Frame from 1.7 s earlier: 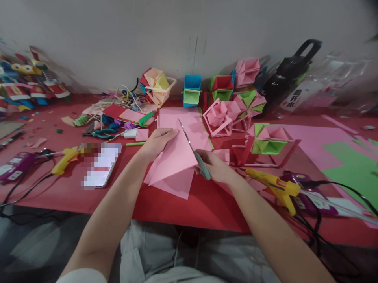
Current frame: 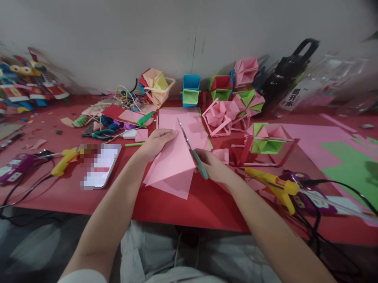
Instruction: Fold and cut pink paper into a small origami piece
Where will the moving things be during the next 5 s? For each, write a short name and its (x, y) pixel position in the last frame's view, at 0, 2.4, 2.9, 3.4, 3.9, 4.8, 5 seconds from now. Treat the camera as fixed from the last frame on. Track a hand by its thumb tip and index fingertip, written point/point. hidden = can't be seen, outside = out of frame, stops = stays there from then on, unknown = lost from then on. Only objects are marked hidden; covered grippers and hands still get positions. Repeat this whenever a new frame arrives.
green-handled scissors: (193, 153) (182, 161) (193, 164) stops
pink paper square: (174, 155) (152, 132) (175, 143) (197, 129) (188, 126) (192, 151) (187, 134)
left hand: (181, 134)/(175, 141) (145, 114)/(148, 120) (168, 121)/(168, 133) (197, 156)/(185, 122) unknown
right hand: (187, 161)/(195, 163) (188, 167)/(188, 159) (191, 149)/(189, 154) (208, 135)/(208, 144) (208, 139)/(215, 150) (207, 146)/(201, 140) (206, 146)/(197, 139)

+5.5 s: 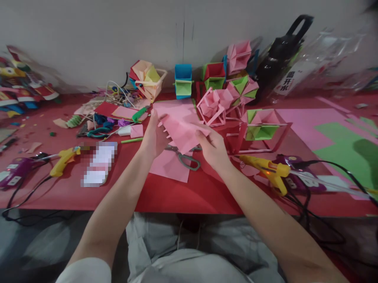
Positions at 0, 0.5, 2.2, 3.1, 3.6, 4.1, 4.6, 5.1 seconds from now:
pink paper square: (182, 129) (185, 136) (189, 144) (195, 141) (198, 146) stops
left hand: (159, 110)/(171, 115) (176, 134)/(172, 138) (188, 131)/(182, 126) (185, 130)/(184, 119) (189, 132)/(186, 124) stops

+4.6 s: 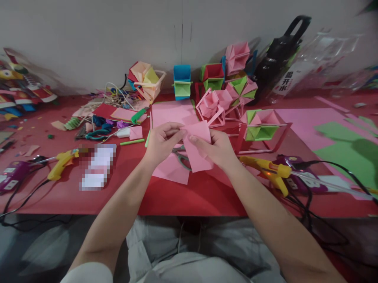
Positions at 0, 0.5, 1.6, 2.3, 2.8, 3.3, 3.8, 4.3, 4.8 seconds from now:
pink paper square: (198, 145) (198, 146) (198, 149) (200, 148) (200, 148) (199, 148) (198, 146) (196, 148) (187, 140)
left hand: (188, 132)/(185, 128) (188, 132)/(185, 128) (189, 132)/(185, 129) (189, 139)/(190, 134) (190, 142)/(187, 136) (190, 142)/(186, 137) (189, 134)/(186, 134) (186, 131)/(185, 134) (175, 125)/(175, 127)
right hand: (189, 138)/(194, 141) (189, 138)/(196, 143) (190, 138)/(190, 139) (193, 137)/(193, 137) (192, 138)/(193, 138) (191, 138)/(194, 139) (190, 138)/(195, 141) (189, 138)/(194, 142) (187, 148)/(185, 146)

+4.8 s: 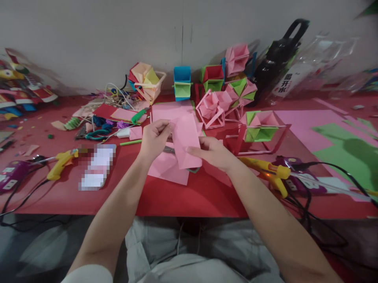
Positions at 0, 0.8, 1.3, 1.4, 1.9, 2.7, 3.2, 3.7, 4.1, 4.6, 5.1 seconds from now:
pink paper square: (187, 141) (190, 139) (195, 152) (196, 152) (197, 155) (194, 155) (189, 148) (189, 146) (188, 144) (186, 139) (181, 133)
left hand: (175, 125)/(175, 128) (173, 124)/(172, 126) (187, 134)/(184, 136) (187, 134)/(184, 136) (188, 136)/(184, 139) (188, 136)/(183, 139) (180, 130)/(178, 133) (179, 129)/(176, 132) (176, 127)/(174, 130) (171, 125)/(169, 127) (167, 121)/(164, 125)
right hand: (186, 149)/(185, 147) (198, 131)/(193, 141) (198, 129)/(204, 139) (199, 129)/(208, 140) (204, 126)/(209, 138) (197, 132)/(202, 142) (196, 133)/(203, 147) (195, 134)/(205, 146) (195, 134)/(204, 146) stops

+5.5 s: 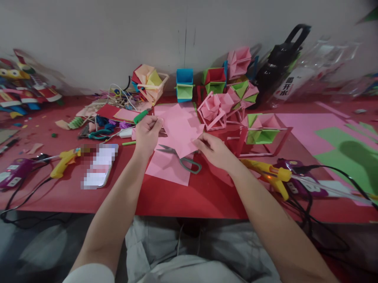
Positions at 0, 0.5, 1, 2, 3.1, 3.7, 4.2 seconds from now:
pink paper square: (180, 131) (179, 131) (190, 141) (191, 170) (182, 149) (184, 149) (188, 143)
left hand: (165, 119)/(163, 123) (163, 119)/(161, 121) (177, 127)/(176, 128) (186, 159)/(189, 160) (170, 140)/(173, 141) (172, 146)/(170, 147) (191, 142)/(178, 147)
right hand: (193, 139)/(202, 149) (195, 137)/(200, 148) (193, 139)/(201, 148) (190, 163)/(197, 169) (190, 145)/(198, 152) (198, 136)/(203, 142) (197, 135)/(198, 129)

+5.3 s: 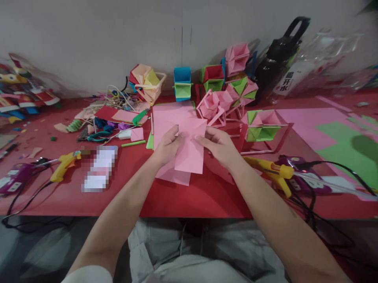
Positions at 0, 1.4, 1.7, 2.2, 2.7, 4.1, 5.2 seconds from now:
left hand: (190, 133)/(192, 133) (182, 141)/(186, 135) (184, 141)/(185, 135) (180, 138)/(187, 133) (185, 138)/(183, 128) (189, 141)/(188, 140) (181, 138)/(183, 136)
right hand: (195, 137)/(194, 135) (202, 142)/(187, 136) (198, 142)/(188, 131) (204, 143)/(188, 137) (201, 136)/(191, 127) (192, 139)/(195, 141) (195, 141)/(192, 136)

